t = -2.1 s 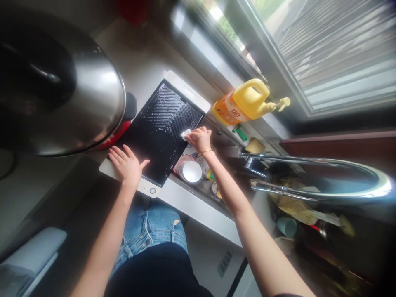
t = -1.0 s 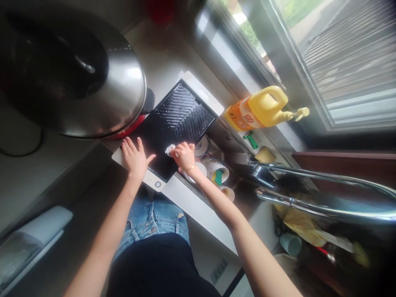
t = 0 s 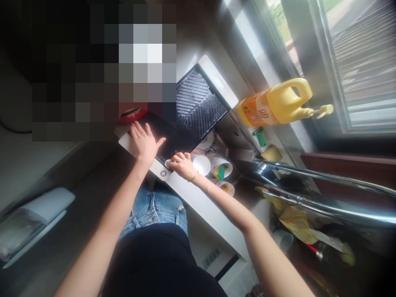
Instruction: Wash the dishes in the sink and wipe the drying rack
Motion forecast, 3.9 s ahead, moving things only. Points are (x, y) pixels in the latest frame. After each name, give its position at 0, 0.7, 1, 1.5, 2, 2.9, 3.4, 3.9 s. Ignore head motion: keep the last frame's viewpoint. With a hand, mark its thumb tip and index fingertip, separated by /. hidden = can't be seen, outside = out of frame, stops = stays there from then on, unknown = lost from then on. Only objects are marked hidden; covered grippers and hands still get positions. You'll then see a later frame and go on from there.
white cleaning cloth: (168, 163) (182, 153) (183, 154) (156, 151) (178, 152) (212, 115) (185, 77) (185, 111)
left hand: (165, 136)/(145, 124) (165, 136)/(146, 123) (164, 135)/(146, 124) (154, 131)/(146, 125) (163, 140)/(146, 123) (163, 143)/(147, 123) (163, 143)/(147, 123) (162, 139)/(147, 123)
right hand: (169, 165)/(168, 167) (185, 153)/(187, 157) (184, 156)/(185, 158) (156, 154)/(156, 155) (180, 152)/(181, 154) (214, 118)/(210, 117) (184, 84)/(181, 80) (194, 114)/(190, 110)

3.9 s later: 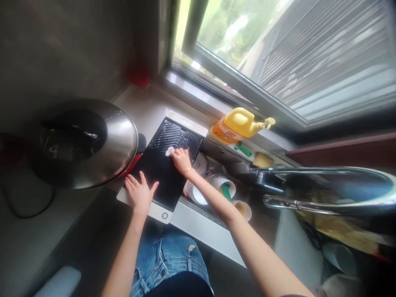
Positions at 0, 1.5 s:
white cleaning cloth: (170, 152) outside
left hand: (156, 182)/(140, 172) outside
right hand: (178, 152)/(174, 150) outside

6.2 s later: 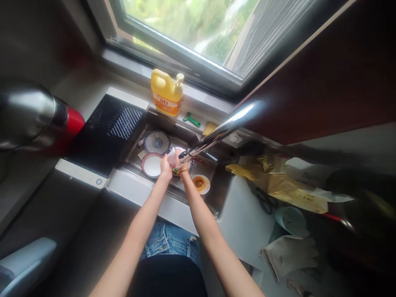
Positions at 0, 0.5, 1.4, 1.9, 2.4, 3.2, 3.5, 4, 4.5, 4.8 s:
white cleaning cloth: (174, 158) (177, 161) (215, 159) (189, 172) (174, 174) (74, 155) (76, 158) (106, 175) (102, 173) (80, 160)
right hand: (174, 151)/(175, 150) (179, 155)/(174, 157) (216, 153)/(218, 152) unknown

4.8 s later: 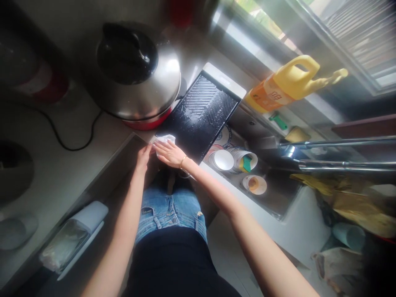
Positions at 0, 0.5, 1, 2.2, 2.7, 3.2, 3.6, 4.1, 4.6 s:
white cleaning cloth: (165, 141) (180, 145) (183, 153) (195, 110) (167, 130) (190, 106) (200, 101) (200, 86) (231, 105)
left hand: (151, 142)/(154, 144) (171, 161)/(149, 144) (164, 155)/(148, 143) (154, 146)/(149, 141) (156, 149)/(147, 143) stops
right hand: (158, 156)/(152, 146) (179, 154)/(172, 148) (176, 165)/(171, 155) (190, 120)/(188, 112) (167, 140)/(160, 135) (185, 121)/(182, 112) (192, 117)/(189, 108) (195, 95)/(192, 87) (218, 110)/(225, 102)

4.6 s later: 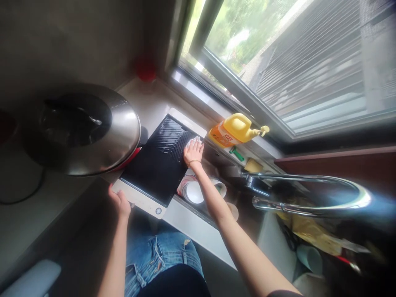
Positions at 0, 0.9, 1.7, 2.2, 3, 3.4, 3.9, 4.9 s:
white cleaning cloth: (196, 143) (157, 158) (166, 169) (162, 192) (198, 138) (182, 119) (202, 135) (167, 125)
left hand: (120, 190)/(111, 184) (120, 190)/(111, 183) (121, 191)/(113, 184) (121, 191)/(113, 184) (120, 191)/(111, 185) (119, 191)/(110, 185) (143, 181)/(132, 170) (139, 179)/(126, 171)
right hand: (185, 147)/(191, 140) (154, 172)/(151, 162) (160, 179)/(162, 167) (163, 209)/(156, 200) (194, 148)/(194, 140) (175, 127)/(176, 119) (191, 135)/(196, 130) (162, 133)/(160, 126)

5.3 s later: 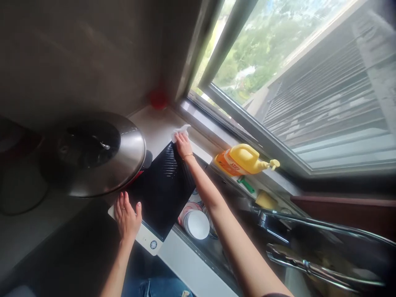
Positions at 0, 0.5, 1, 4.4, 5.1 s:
black electric grill pan with white ends: (163, 190) (163, 190) (163, 190) (173, 181) (167, 181)
white cleaning cloth: (181, 132) (197, 152) (170, 154) hidden (169, 219)
left hand: (138, 202)/(126, 191) (139, 202)/(126, 191) (139, 202)/(128, 191) (133, 250)/(122, 241) (134, 245)/(124, 237)
right hand: (178, 142)/(174, 136) (198, 161)/(195, 153) (169, 163)/(166, 156) (175, 167)/(173, 175) (170, 227)/(171, 218)

